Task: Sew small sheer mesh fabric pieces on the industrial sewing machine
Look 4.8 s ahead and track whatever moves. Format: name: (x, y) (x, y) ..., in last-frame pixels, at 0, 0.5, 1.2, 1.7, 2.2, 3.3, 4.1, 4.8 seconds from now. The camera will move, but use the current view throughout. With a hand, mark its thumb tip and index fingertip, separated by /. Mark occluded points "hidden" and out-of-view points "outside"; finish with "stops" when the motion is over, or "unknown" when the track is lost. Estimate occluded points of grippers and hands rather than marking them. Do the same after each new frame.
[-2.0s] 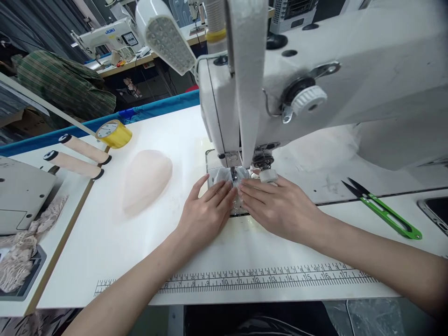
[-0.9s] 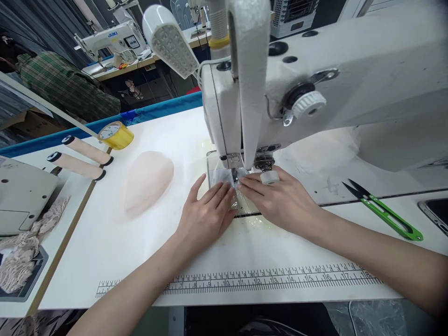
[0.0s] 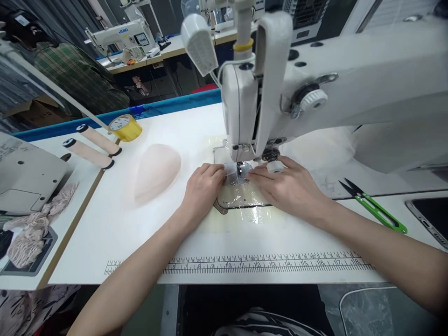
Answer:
green-handled thread snips: (373, 206) (354, 200) (296, 240) (256, 230) (265, 220) (258, 236) (253, 234) (262, 237)
sheer mesh fabric piece: (231, 172) (212, 228) (208, 262) (211, 264) (211, 275) stops
left hand: (223, 176)/(227, 174) (220, 212)/(231, 218) (213, 223)/(223, 223) (213, 221)/(229, 206) (232, 246)/(229, 246) (229, 239)/(236, 241) (229, 240)/(229, 250) (228, 240)/(235, 245)
right hand: (264, 177)/(250, 177) (340, 194)/(330, 186) (298, 232)/(274, 214) (219, 242)/(226, 239) (236, 221)/(242, 227) (250, 238)/(235, 218) (245, 238)/(233, 219) (249, 239)/(232, 220)

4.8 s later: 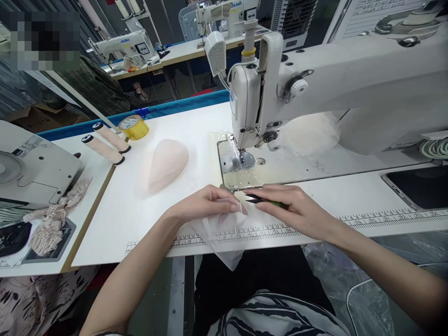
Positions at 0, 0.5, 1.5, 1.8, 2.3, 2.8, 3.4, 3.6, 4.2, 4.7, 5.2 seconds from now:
green-handled thread snips: (268, 202) (263, 206) (267, 202) (263, 206) (262, 206) stops
left hand: (240, 207)/(245, 213) (242, 209)/(240, 218) (241, 206)/(245, 213) (241, 206)/(241, 216) (242, 207)/(239, 218) (241, 208)/(239, 218) (242, 207)/(238, 218) (241, 208)/(237, 219) (242, 207)/(239, 216) stops
right hand: (257, 204)/(242, 192) (251, 207)/(235, 198) (260, 205)/(246, 188) (257, 210)/(246, 196) (257, 210)/(244, 196) (256, 210)/(242, 196) (256, 211)/(243, 197) (255, 212)/(243, 198) (254, 213)/(240, 197) (255, 213)/(244, 197) (253, 212)/(244, 197)

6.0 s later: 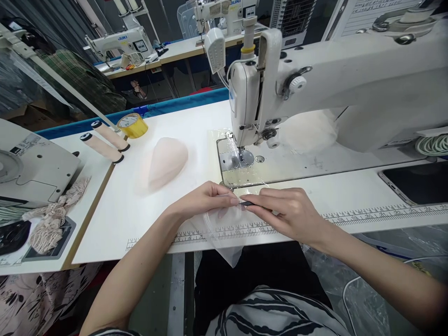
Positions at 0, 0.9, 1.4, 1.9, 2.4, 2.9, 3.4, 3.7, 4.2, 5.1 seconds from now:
green-handled thread snips: (260, 205) (271, 201) (265, 198) (262, 201) (262, 201) (262, 201) (262, 201) (270, 199) (263, 199) (264, 196)

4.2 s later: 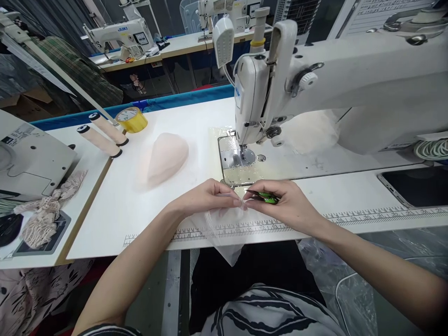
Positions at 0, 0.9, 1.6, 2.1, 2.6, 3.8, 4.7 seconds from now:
left hand: (244, 203)/(241, 211) (243, 203)/(242, 213) (244, 203)/(242, 212) (243, 201)/(243, 210) (243, 202)/(238, 214) (243, 197)/(246, 202) (243, 198)/(241, 207)
right hand: (245, 203)/(243, 200) (246, 200)/(249, 201) (241, 198)/(246, 202) (248, 203)/(249, 202) (240, 204)/(244, 204) (260, 198)/(246, 188) (254, 199)/(240, 191)

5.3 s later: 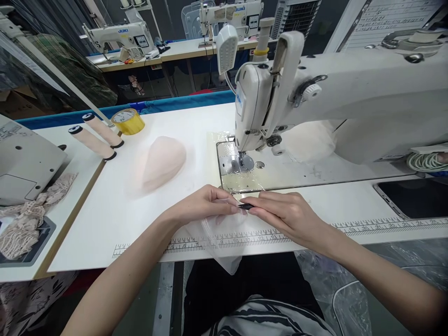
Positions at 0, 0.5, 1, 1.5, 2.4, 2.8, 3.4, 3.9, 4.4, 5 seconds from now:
green-handled thread snips: (258, 208) (262, 206) (263, 200) (258, 201) (258, 193) (258, 192) (256, 197) (256, 197) (257, 197) (260, 189)
sheer mesh fabric piece: (224, 238) (223, 238) (228, 224) (232, 225) (230, 224) (230, 223) (230, 225) (232, 226) (232, 227) (232, 211)
left hand: (241, 209)/(240, 218) (241, 208)/(241, 218) (242, 192)/(241, 198) (236, 182)/(238, 197) (239, 182)/(230, 202) (238, 181)/(231, 201) (239, 180)/(225, 205) (238, 181)/(230, 203) (237, 181)/(228, 204) (238, 183)/(239, 186)
right hand: (253, 209)/(240, 200) (253, 211)/(241, 199) (239, 204)/(241, 208) (236, 204)/(242, 212) (248, 195)/(247, 182) (248, 194)/(246, 182) (247, 195)/(242, 188) (247, 197)/(244, 189) (246, 196)/(242, 189) (238, 196)/(239, 197)

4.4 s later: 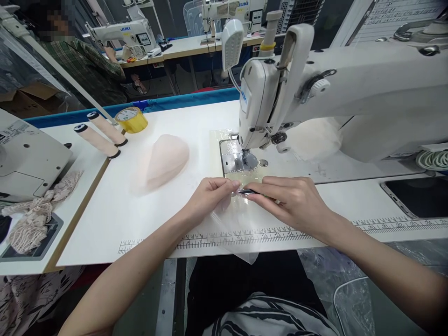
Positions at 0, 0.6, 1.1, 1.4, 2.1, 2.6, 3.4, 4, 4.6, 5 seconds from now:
green-handled thread snips: (261, 195) (264, 187) (273, 187) (274, 187) (274, 182) (263, 196) (263, 190) stops
sheer mesh fabric piece: (236, 224) (236, 209) (247, 207) (248, 207) (244, 205) (235, 204) (237, 207) (236, 208) stops
left hand: (241, 178)/(232, 202) (242, 181)/(243, 184) (244, 200)/(247, 210) (243, 200)/(246, 211) (242, 189)/(242, 189) (239, 180)/(238, 186) (239, 181)/(238, 186) (238, 180)/(238, 186) (238, 180)/(237, 186) (239, 183)/(237, 193)
right hand: (250, 194)/(246, 187) (242, 194)/(243, 195) (250, 193)/(253, 194) (250, 192)/(253, 194) (254, 184)/(252, 189) (259, 197)/(254, 185) (254, 191)/(252, 183) (254, 191)/(252, 183) (255, 191)/(252, 183) (259, 191)/(257, 180)

